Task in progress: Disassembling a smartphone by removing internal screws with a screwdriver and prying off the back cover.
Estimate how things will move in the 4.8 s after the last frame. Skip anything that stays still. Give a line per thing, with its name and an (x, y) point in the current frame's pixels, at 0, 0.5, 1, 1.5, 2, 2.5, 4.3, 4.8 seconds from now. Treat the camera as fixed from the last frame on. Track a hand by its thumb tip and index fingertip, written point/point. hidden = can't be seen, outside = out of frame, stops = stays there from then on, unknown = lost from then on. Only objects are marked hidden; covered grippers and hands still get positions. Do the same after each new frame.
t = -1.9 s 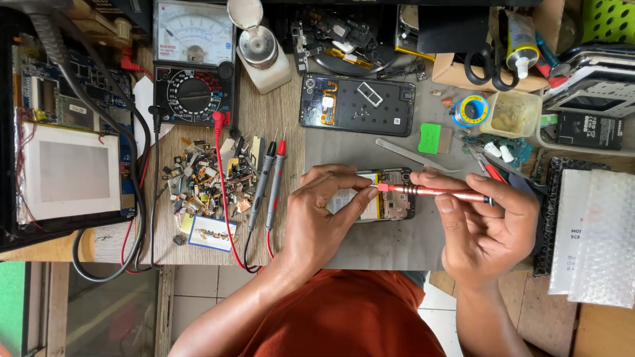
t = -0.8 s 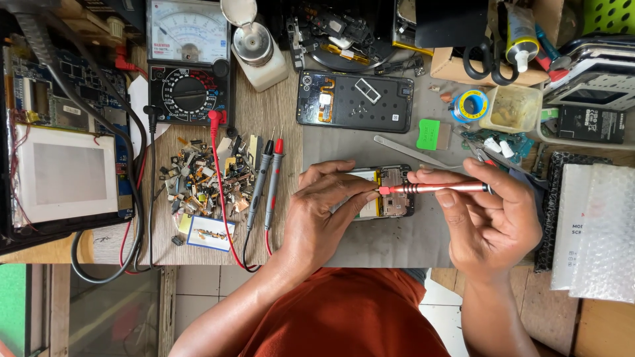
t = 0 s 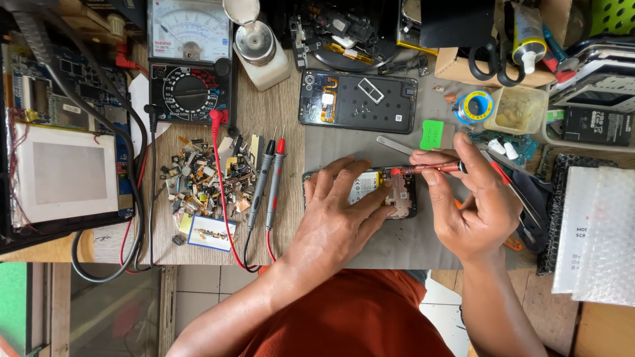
red precision screwdriver: (427, 169) (422, 166) (421, 167) (434, 180) (431, 185) (429, 185) (413, 167) (413, 170)
left hand: (392, 208)/(389, 188) (390, 206)/(386, 188) (390, 206)/(387, 186) (384, 200)/(374, 184) (376, 196)/(379, 189) (375, 196)/(379, 187) outside unknown
right hand: (437, 168)/(459, 139) (428, 167)/(446, 138) (429, 168)/(445, 140) (448, 181)/(484, 146) (441, 186)/(477, 152) (439, 191)/(473, 153) (405, 165)/(422, 145) (405, 165)/(419, 144)

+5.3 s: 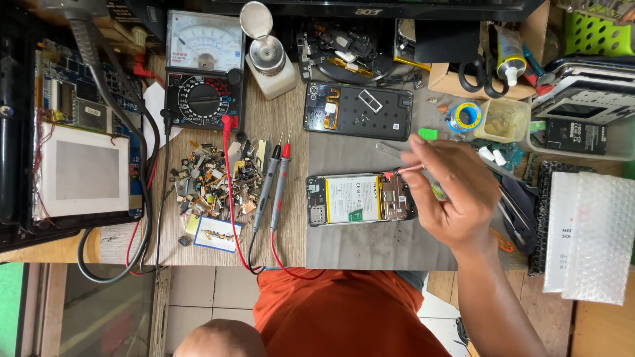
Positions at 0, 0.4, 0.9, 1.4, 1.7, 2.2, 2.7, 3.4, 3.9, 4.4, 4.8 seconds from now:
red precision screwdriver: (411, 169) (410, 173) (411, 171) (407, 170) (408, 170) (407, 168) (431, 107) (451, 116) (443, 116) (444, 119) (438, 157)
right hand: (412, 166)/(416, 141) (405, 171)/(414, 151) (399, 167)/(415, 155) (400, 163)/(413, 155) (414, 171)/(410, 151) (414, 170)/(414, 154) (437, 114)/(458, 89) (455, 122)/(482, 91) (446, 121)/(467, 90) (448, 122)/(473, 90) (441, 164)/(472, 136)

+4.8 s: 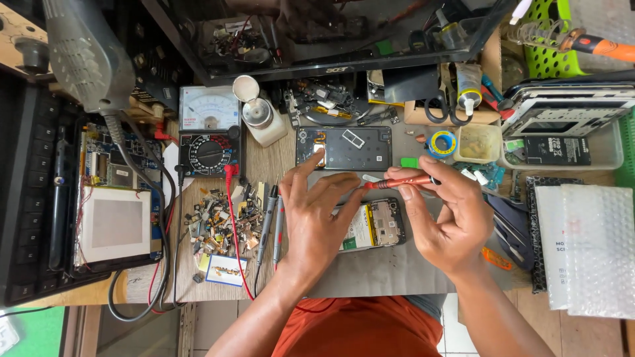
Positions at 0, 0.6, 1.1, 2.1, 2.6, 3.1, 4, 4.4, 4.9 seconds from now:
red precision screwdriver: (400, 182) (402, 184) (415, 195) (396, 213) (387, 218) (380, 220) stops
left hand: (367, 188)/(360, 184) (367, 192)/(365, 188) (377, 207)/(368, 190) (381, 276)/(377, 230) (378, 276)/(377, 229) stops
right hand: (405, 188)/(423, 162) (410, 191)/(431, 162) (418, 199)/(446, 169) (398, 212)/(406, 196) (393, 219)/(394, 205) (383, 220)/(383, 208) (384, 215)/(383, 203) (395, 212)/(383, 196) (393, 214)/(384, 200)

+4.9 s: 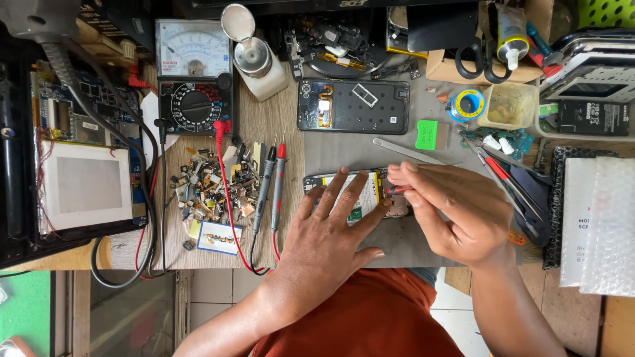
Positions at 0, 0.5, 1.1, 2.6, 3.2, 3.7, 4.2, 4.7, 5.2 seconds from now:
red precision screwdriver: (402, 188) (399, 190) (463, 190) (428, 121) (427, 125) (425, 143) stops
left hand: (381, 252)/(387, 202) (381, 250)/(388, 201) (356, 228)/(366, 180) (411, 220)/(410, 169) (372, 168)/(363, 152) (374, 167)/(371, 150) (370, 163)/(370, 153) (365, 162)/(367, 147) (367, 163)/(366, 144)
right hand: (415, 187)/(406, 171) (410, 187)/(400, 173) (441, 196)/(453, 150) (431, 127)/(450, 86) (431, 127)/(451, 90) (436, 144)/(456, 108) (435, 143)/(454, 107) (430, 141)/(447, 107) (430, 141)/(448, 107)

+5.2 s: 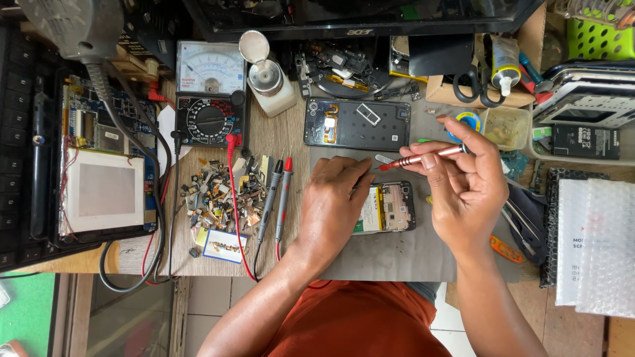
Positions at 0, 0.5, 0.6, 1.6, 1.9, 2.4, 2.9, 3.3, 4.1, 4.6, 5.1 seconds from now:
red precision screwdriver: (422, 158) (420, 161) (419, 162) (446, 180) (444, 181) (435, 183) (430, 183) (428, 181) (433, 181) (435, 183) (438, 177)
left hand: (369, 177)/(369, 159) (372, 176)/(373, 170) (373, 176)/(373, 169) (397, 251)/(380, 214) (396, 264)/(380, 213) (407, 312)/(382, 212) (405, 307)/(383, 213) (403, 306)/(382, 213) (397, 307)/(383, 211) (402, 301)/(384, 212) (424, 299)/(410, 204)
right hand: (429, 157)/(446, 126) (429, 162)/(444, 127) (428, 161)/(443, 126) (449, 182)/(469, 157) (446, 180)/(463, 156) (435, 174)/(455, 159) (437, 169)/(450, 160) (446, 175)/(442, 153) (436, 171)/(445, 153) (435, 172)/(448, 160) (445, 180)/(446, 153)

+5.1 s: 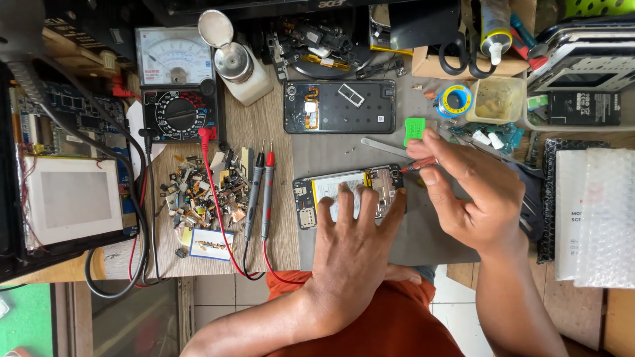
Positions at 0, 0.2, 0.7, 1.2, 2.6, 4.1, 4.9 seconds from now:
red precision screwdriver: (423, 164) (422, 166) (421, 163) (422, 163) (379, 138) (392, 182) (417, 182)
left hand: (417, 287)/(398, 191) (419, 282)/(398, 192) (412, 279)/(397, 194) (410, 277)/(399, 193) (404, 253)/(368, 195) (349, 193)/(351, 184) (370, 205)/(370, 185)
right hand: (430, 166)/(429, 137) (429, 159)/(428, 138) (432, 160)/(428, 136) (429, 161)/(431, 138) (388, 144)/(396, 116) (401, 188)/(418, 159) (427, 189)/(456, 153)

